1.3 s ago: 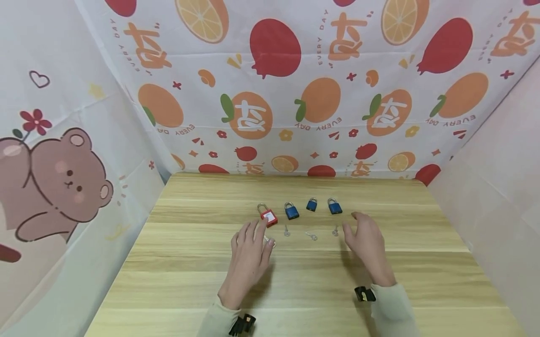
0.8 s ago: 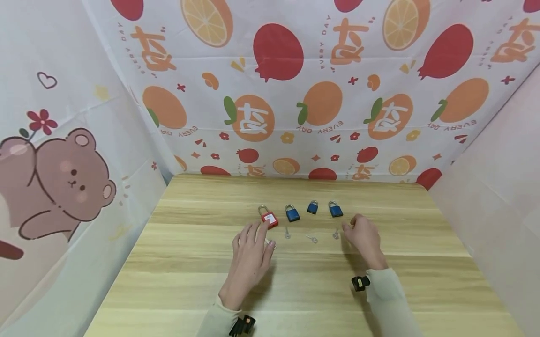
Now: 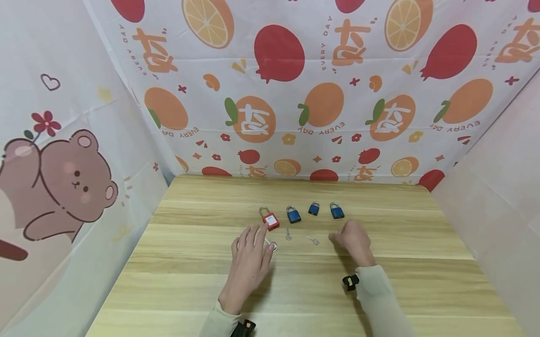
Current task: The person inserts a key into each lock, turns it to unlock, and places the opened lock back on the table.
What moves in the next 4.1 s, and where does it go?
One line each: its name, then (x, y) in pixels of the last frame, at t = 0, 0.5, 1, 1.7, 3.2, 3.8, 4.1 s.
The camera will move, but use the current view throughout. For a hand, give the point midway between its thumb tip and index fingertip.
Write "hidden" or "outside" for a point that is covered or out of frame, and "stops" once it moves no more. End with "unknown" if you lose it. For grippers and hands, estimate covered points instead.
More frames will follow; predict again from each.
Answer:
silver key: (336, 237) (334, 239) (333, 236) (333, 234) (348, 215) (357, 217) (361, 224)
right hand: (323, 240) (324, 242) (326, 243) (322, 242) (334, 223) (342, 228) (346, 234)

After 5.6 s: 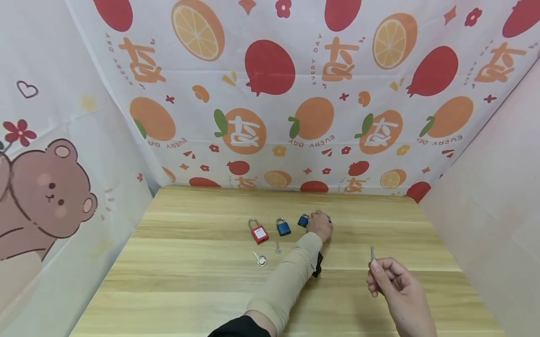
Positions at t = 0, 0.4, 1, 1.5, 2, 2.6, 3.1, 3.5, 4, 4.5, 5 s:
blue padlock: (329, 220) (329, 220) (330, 220) (331, 222) (328, 223) (320, 217) (309, 217) (308, 221) (304, 224) (300, 227) (299, 228)
silver key: (372, 256) (371, 256) (367, 255) (370, 255) (370, 254) (370, 251) (359, 244) (345, 240) (323, 239) (309, 240) (305, 240)
left hand: (311, 220) (312, 223) (313, 222) (314, 224) (315, 230) (309, 222) (297, 214) (295, 216) (290, 217) (286, 219) (286, 221)
right hand: (356, 268) (354, 269) (352, 267) (354, 267) (354, 266) (353, 263) (342, 256) (329, 251) (309, 252) (294, 253) (291, 250)

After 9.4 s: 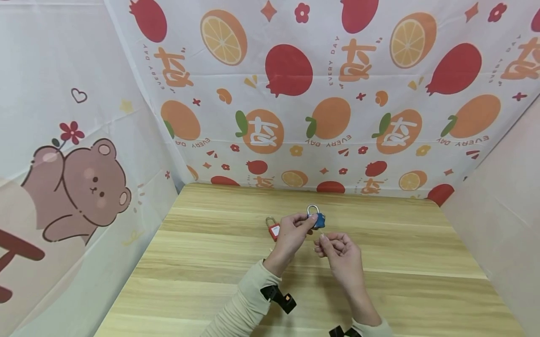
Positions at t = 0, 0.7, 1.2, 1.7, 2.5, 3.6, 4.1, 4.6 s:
right hand: (309, 238) (314, 239) (312, 240) (308, 235) (307, 239) (306, 238) (307, 237) (316, 221)

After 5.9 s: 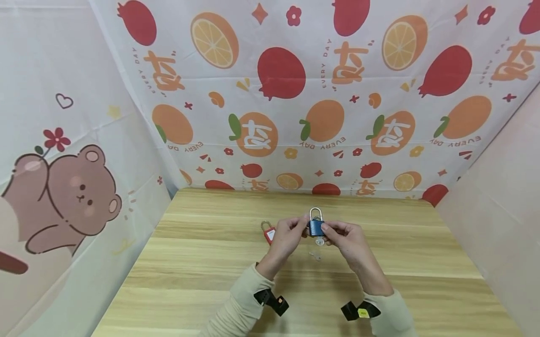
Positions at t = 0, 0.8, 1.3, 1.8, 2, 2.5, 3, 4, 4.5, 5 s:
blue padlock: (316, 227) (314, 232) (313, 236) (318, 232) (322, 229) (330, 219) (338, 217) (348, 226) (351, 227) (352, 228)
silver key: (320, 241) (318, 247) (317, 251) (322, 246) (326, 243) (333, 232) (339, 227) (350, 235) (353, 236) (354, 237)
left hand: (296, 221) (302, 213) (303, 217) (308, 213) (310, 211) (318, 207) (320, 210) (292, 213) (286, 222) (276, 230)
right hand: (308, 227) (304, 232) (303, 235) (309, 230) (313, 226) (322, 217) (330, 214) (339, 223) (341, 223) (344, 225)

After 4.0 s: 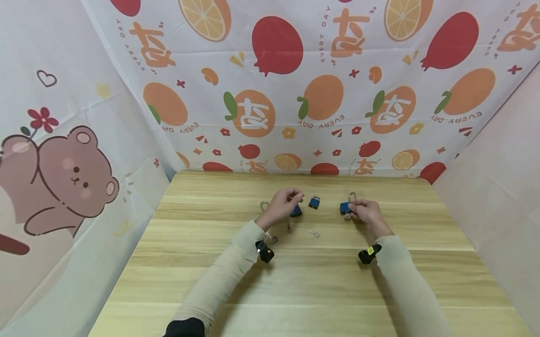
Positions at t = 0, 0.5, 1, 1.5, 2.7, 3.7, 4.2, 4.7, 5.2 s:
left hand: (290, 195) (284, 204) (274, 212) (268, 215) (256, 217) (225, 225) stops
right hand: (337, 204) (340, 205) (342, 207) (346, 204) (340, 199) (301, 231) (301, 238) stops

